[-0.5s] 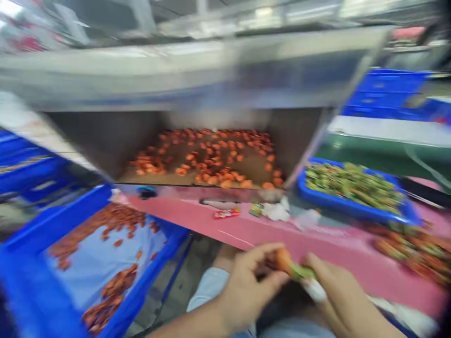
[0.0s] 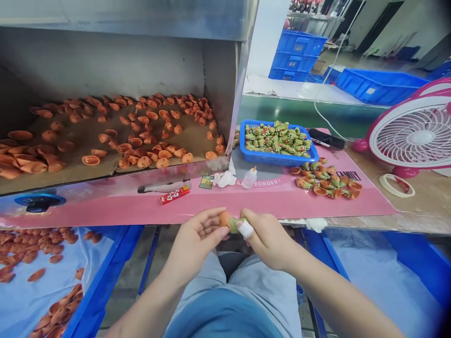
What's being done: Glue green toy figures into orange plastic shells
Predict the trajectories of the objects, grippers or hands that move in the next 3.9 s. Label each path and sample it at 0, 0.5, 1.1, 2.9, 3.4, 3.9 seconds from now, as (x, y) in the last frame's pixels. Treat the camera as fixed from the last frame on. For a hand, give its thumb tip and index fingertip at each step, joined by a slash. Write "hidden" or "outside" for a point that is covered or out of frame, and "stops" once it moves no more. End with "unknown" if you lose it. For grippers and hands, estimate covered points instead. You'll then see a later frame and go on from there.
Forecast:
orange plastic shell: (225, 220) (223, 219) (225, 230) (220, 241) (224, 235) (291, 181)
green toy figure: (234, 224) (237, 224) (239, 228) hidden (235, 233) (303, 183)
left hand: (230, 228)/(228, 211) (222, 232)/(220, 209) (226, 231)/(228, 221) (223, 238)/(226, 238) (227, 237)/(227, 232) (230, 231)/(231, 225)
right hand: (238, 222)/(248, 232) (241, 223)/(243, 230) (248, 236)/(238, 225) unknown

